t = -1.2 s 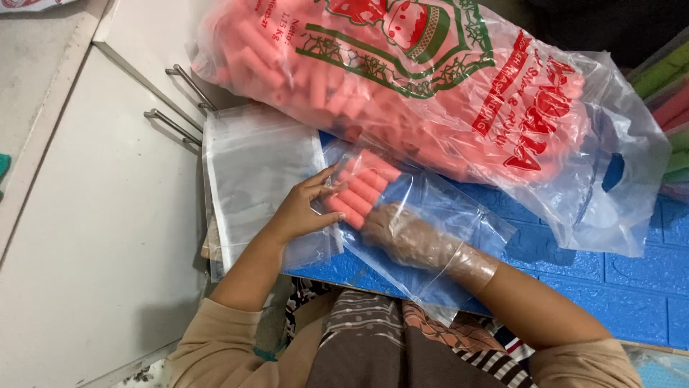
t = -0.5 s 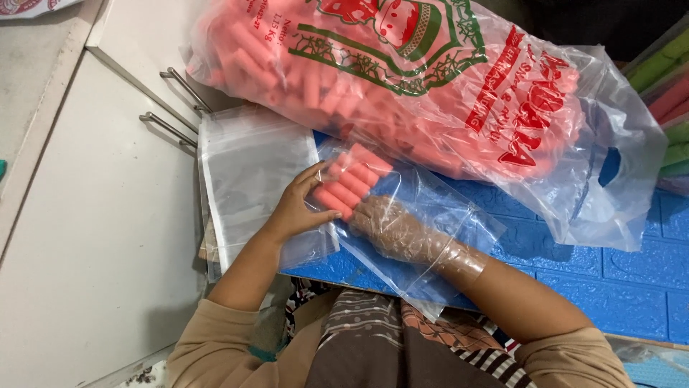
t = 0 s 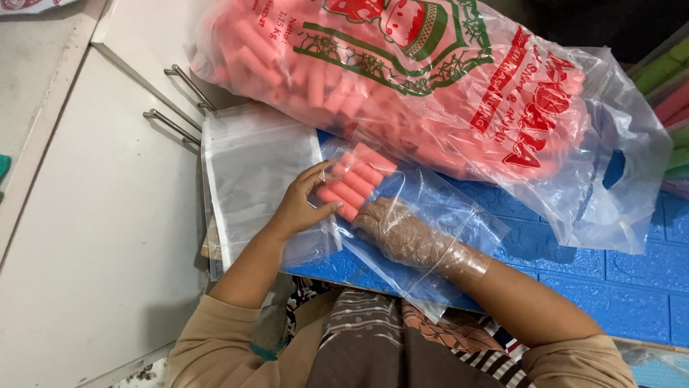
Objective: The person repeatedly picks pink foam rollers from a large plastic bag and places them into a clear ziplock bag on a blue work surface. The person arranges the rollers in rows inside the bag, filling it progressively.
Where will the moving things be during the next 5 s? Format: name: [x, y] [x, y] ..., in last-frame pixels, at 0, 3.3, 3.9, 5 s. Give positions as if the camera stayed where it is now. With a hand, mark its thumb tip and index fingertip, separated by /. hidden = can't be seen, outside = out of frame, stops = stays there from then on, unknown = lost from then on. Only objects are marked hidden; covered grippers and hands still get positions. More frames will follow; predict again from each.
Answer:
pink foam roller: hidden hidden [597, 133] [500, 275]
pink foam roller: hidden hidden [638, 118] [525, 282]
left hand: [340, 209]/[336, 180] [345, 202]/[343, 165] stops
right hand: [333, 223]/[329, 206] [534, 140]/[547, 133] [611, 115]/[612, 127] [502, 297]/[480, 253]

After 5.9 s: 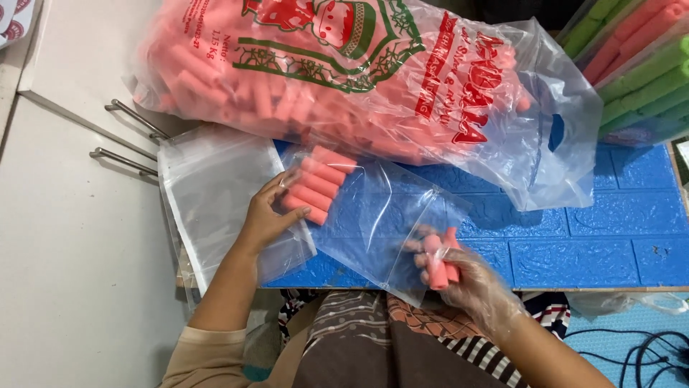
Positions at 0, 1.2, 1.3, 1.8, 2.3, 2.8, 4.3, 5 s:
pink foam roller: [436, 265] [360, 227] [355, 226] [347, 211] [314, 204] [301, 205] [321, 210] [324, 207]
pink foam roller: [452, 255] [377, 221] [373, 219] [351, 223] [330, 227] [322, 230] hidden hidden
left hand: [311, 213]/[301, 174] [308, 215]/[296, 176] [309, 215]/[297, 176] [308, 216]/[296, 174] [307, 220]/[294, 178] [307, 231]/[297, 182] [312, 227]/[316, 200] [310, 223]/[313, 206]
right hand: [436, 251]/[425, 227] [375, 254]/[352, 227] [376, 246]/[349, 219] [360, 227]/[357, 214] [328, 221]/[330, 204] [311, 227]/[310, 205] [316, 225]/[312, 204] [331, 226]/[328, 206]

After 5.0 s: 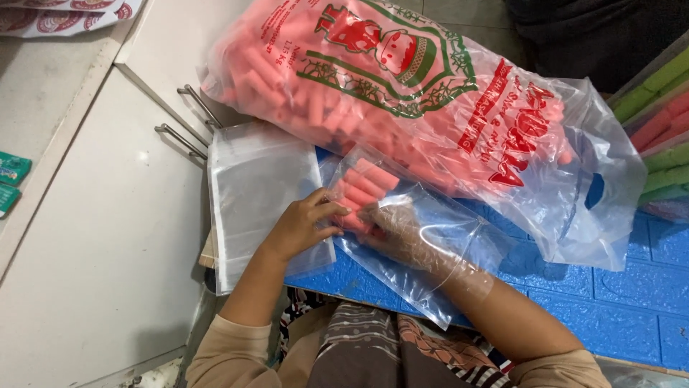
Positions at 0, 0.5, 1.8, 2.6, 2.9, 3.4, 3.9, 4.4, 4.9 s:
pink foam roller: hidden [377, 236] [387, 214] [360, 206] stops
right hand: [356, 239]/[357, 220] [361, 246]/[360, 216] [398, 221]/[404, 212] [372, 222]/[377, 211] [364, 218]/[369, 212] [360, 235]/[371, 215] [362, 238]/[377, 227] [375, 251]/[381, 247] [527, 272]/[518, 265]

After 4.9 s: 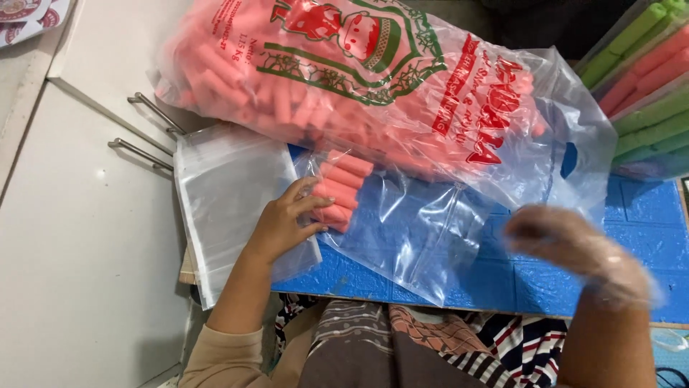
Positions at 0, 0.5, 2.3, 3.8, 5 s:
pink foam roller: hidden hidden hidden [484, 263] [388, 210]
pink foam roller: hidden hidden hidden [507, 255] [406, 205]
right hand: [512, 243]/[503, 237] [525, 110]/[511, 109] [527, 131]/[536, 140] [486, 266]/[474, 238] [388, 219]/[388, 199]

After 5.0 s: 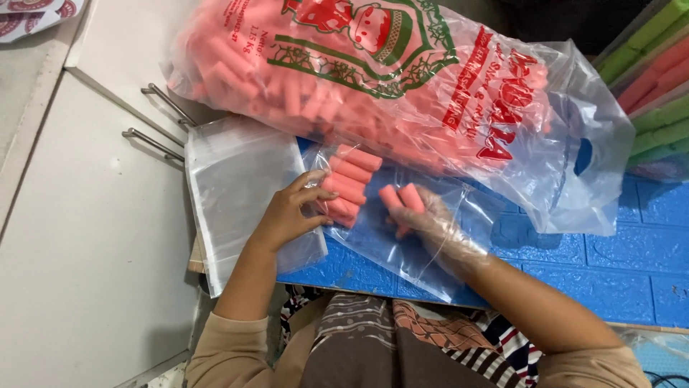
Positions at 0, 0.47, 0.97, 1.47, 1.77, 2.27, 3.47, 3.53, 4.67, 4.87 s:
pink foam roller: [394, 206] [368, 192] [363, 184] [351, 175] [348, 174] [345, 174] [353, 185] stops
pink foam roller: [412, 200] [393, 194] [394, 190] [391, 185] [387, 186] [387, 189] [389, 182] [388, 182] [356, 167] [353, 165]
left hand: [332, 222]/[336, 198] [332, 222]/[336, 199] [330, 223]/[334, 200] [328, 222]/[337, 196] [329, 222]/[338, 193] [339, 222]/[340, 191] [347, 229]/[343, 181] stops
right hand: [393, 214]/[394, 194] [358, 211]/[362, 187] [356, 201]/[363, 187] [354, 192]/[363, 181] [353, 192]/[359, 183] [350, 199]/[354, 187] [381, 195]/[391, 176] [374, 194]/[384, 177] [373, 186]/[376, 179] [371, 192]/[374, 177]

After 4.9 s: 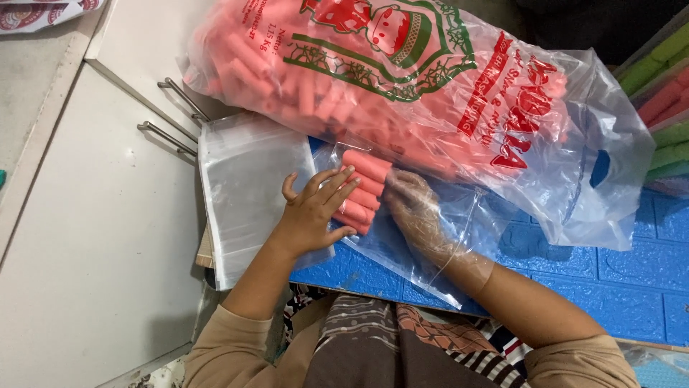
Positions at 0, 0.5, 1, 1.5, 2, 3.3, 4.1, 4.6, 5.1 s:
left hand: [352, 230]/[358, 183] [354, 249]/[362, 168] [347, 247]/[358, 167] [345, 241]/[362, 163] [349, 242]/[362, 165] [373, 232]/[369, 164] stops
right hand: [382, 193]/[386, 179] [384, 199]/[392, 163] [379, 204]/[387, 167] [372, 206]/[380, 171] [370, 208]/[379, 190] [442, 234]/[422, 209] [529, 124]/[522, 115] [573, 122]/[545, 113] [559, 132]/[571, 138]

